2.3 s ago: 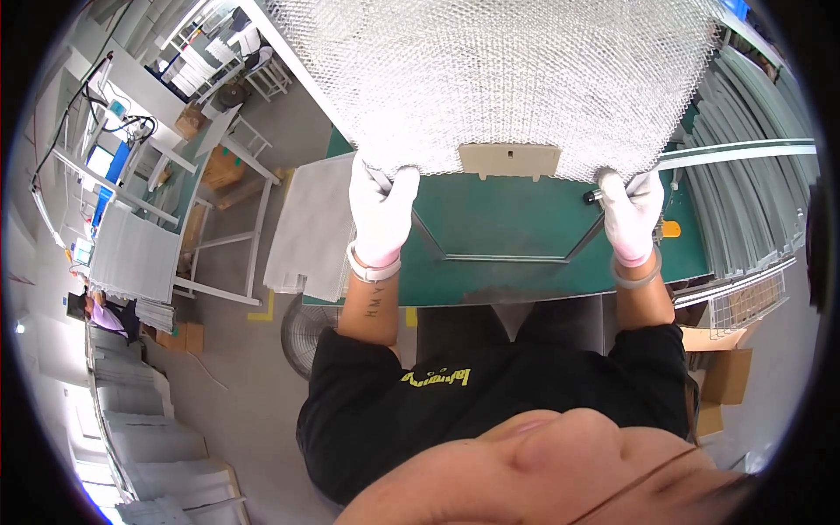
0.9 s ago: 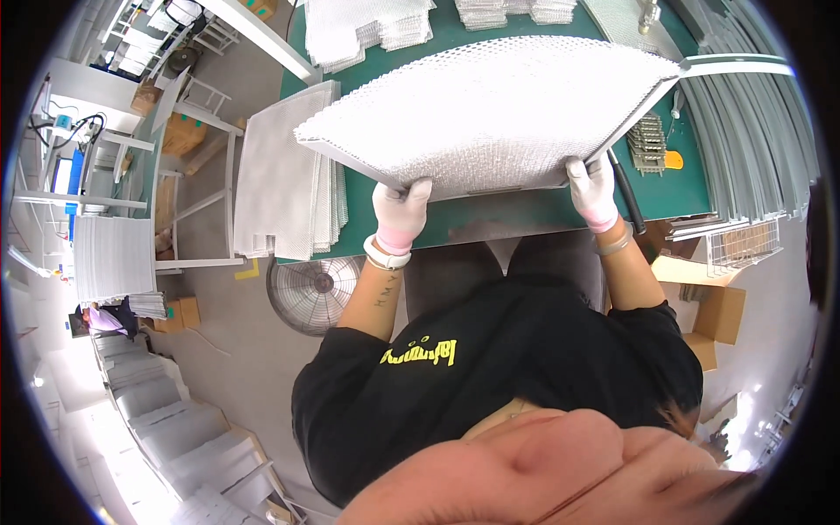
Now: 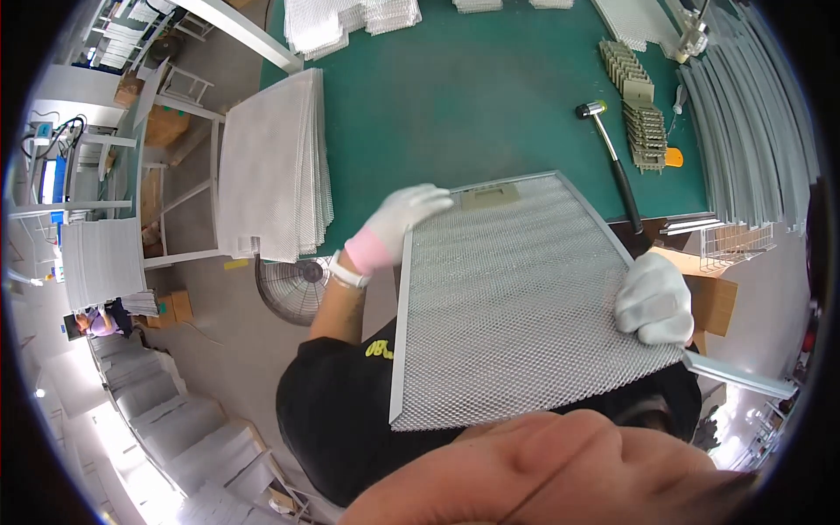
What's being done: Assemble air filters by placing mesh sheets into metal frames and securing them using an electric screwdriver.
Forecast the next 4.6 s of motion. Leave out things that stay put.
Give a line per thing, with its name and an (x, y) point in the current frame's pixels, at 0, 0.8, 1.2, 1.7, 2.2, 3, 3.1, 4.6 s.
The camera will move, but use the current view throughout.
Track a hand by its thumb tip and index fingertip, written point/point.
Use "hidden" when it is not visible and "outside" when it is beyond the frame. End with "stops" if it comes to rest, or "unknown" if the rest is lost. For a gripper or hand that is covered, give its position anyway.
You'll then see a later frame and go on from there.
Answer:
layered mesh panel with latch: (514, 295) (511, 291) (471, 143) (473, 136) (511, 285) (512, 292) (512, 293) (475, 126)
metal filter frame: (514, 289) (510, 287) (472, 154) (472, 149) (512, 282) (511, 289) (512, 289) (479, 136)
left hand: (440, 234)/(453, 204) (455, 212)/(464, 203) (373, 189)/(355, 169) (353, 176)/(341, 156) (433, 278)/(452, 257) (488, 207)/(503, 184) (489, 207)/(503, 185) (347, 176)/(331, 150)
right hand: (729, 289)/(711, 258) (586, 354)/(599, 297) (520, 173)/(594, 110) (629, 80)/(615, 68) (672, 301)/(657, 253) (647, 332)/(652, 303) (646, 334)/(649, 307) (517, 166)/(547, 122)

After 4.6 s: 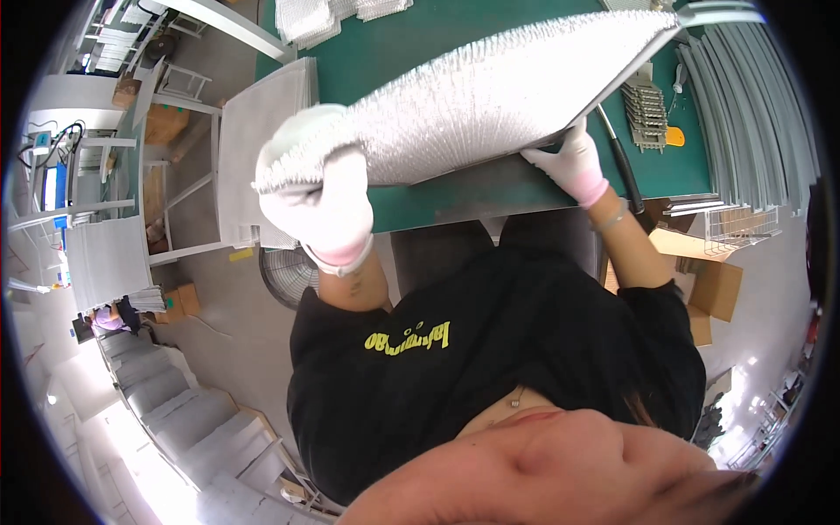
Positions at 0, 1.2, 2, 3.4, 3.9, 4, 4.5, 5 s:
layered mesh panel with latch: (479, 102) (472, 71) (511, 261) (471, 114) (467, 128) (464, 131) (440, 119) (435, 118)
metal filter frame: (483, 112) (473, 74) (511, 259) (471, 114) (466, 119) (464, 121) (437, 112) (433, 111)
left hand: (344, 149)/(327, 123) (449, 167)/(385, 153) (425, 188)/(434, 176) (345, 111)/(338, 106) (365, 93)/(319, 59) (363, 99)/(291, 64) (315, 76)/(273, 63) (297, 86)/(255, 66)
right hand: (526, 146)/(556, 102) (635, 8)/outside (672, 313)/(662, 289) (627, 65)/(634, 1) (575, 72)/(519, 19) (549, 68)/(490, 18) (535, 37)/(456, 11) (536, 40)/(465, 17)

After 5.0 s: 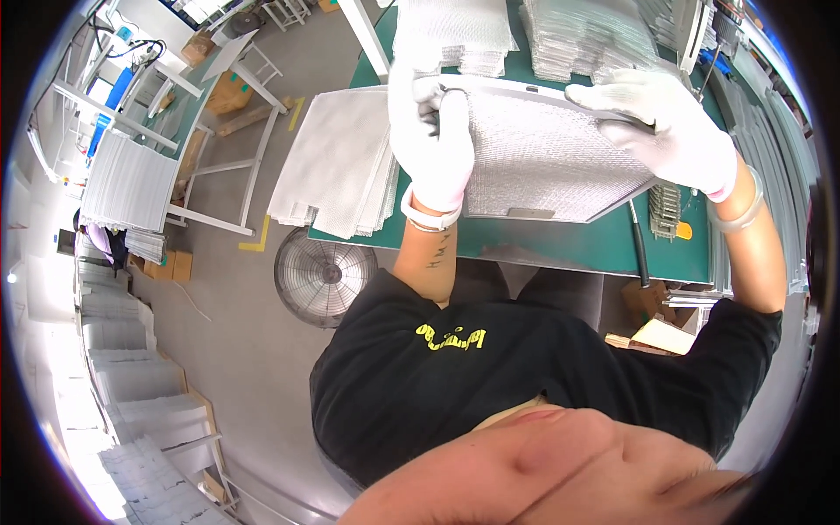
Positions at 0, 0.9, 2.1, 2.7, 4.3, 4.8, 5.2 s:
layered mesh panel with latch: (541, 155) (527, 178) (519, 137) (518, 134) (521, 130) stops
metal filter frame: (541, 150) (527, 175) (520, 133) (519, 132) (522, 128) stops
mallet with black handle: (635, 230) (635, 230) (629, 212) (763, 210) (643, 220) stops
left hand: (444, 96)/(425, 65) (466, 125)/(453, 101) (623, 152)/(626, 147) (632, 162)/(629, 149) (652, 160)/(642, 155) (647, 164)/(643, 153) (647, 165)/(646, 150)
right hand: (614, 124)/(580, 97) (523, 124)/(503, 94) (623, 235)/(616, 217) (744, 248)/(771, 208) unknown

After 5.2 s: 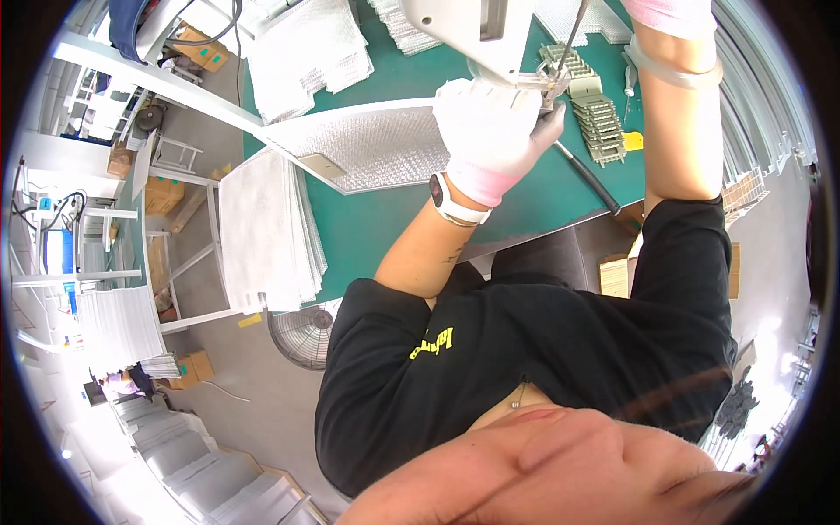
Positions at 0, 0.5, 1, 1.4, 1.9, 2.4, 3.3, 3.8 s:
layered mesh panel with latch: (383, 144) (369, 149) (362, 160) (383, 184) (459, 238) (532, 273) (559, 270) (542, 274)
metal filter frame: (383, 142) (369, 146) (358, 161) (383, 178) (459, 238) (528, 257) (561, 256) (542, 258)
electric screwdriver with screw feeder: hidden (477, 44) (531, 78) (525, 42) (494, 80) (470, 153) (475, 186) (470, 169)
left hand: (550, 108)/(539, 95) (544, 109)/(535, 104) (545, 114)/(527, 111) (538, 194)/(523, 194) (413, 226)/(403, 208) (511, 252)/(491, 244) (517, 267)/(515, 239) (513, 251)/(503, 228)

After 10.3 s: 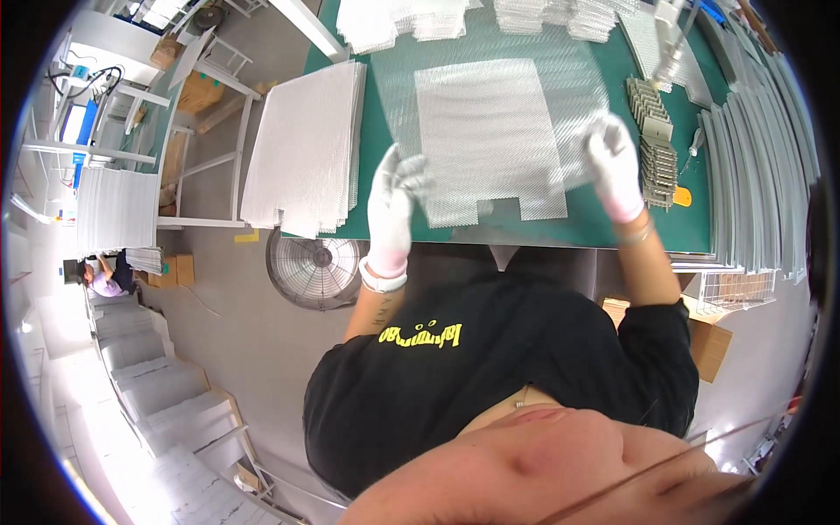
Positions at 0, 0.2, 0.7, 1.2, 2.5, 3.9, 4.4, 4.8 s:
notched mesh sheet: (492, 105) (478, 113) (484, 142) (484, 143) (489, 142) (489, 142) hidden hidden
notched mesh sheet: (400, 16) hidden hidden hidden (398, 13) (471, 120) (486, 144) (485, 145)
left hand: (424, 182)/(397, 149) (448, 197)/(401, 163) (457, 187)/(414, 155) (455, 189)/(415, 154) (421, 161)/(407, 136) (432, 197)/(412, 182) (449, 205)/(424, 189) (448, 203)/(424, 186)
right hand: (589, 133)/(586, 112) (558, 186)/(578, 147) (552, 178)/(565, 145) (546, 183)/(556, 156) outside (550, 168)/(552, 135) (549, 191)/(552, 166) (547, 192)/(551, 168)

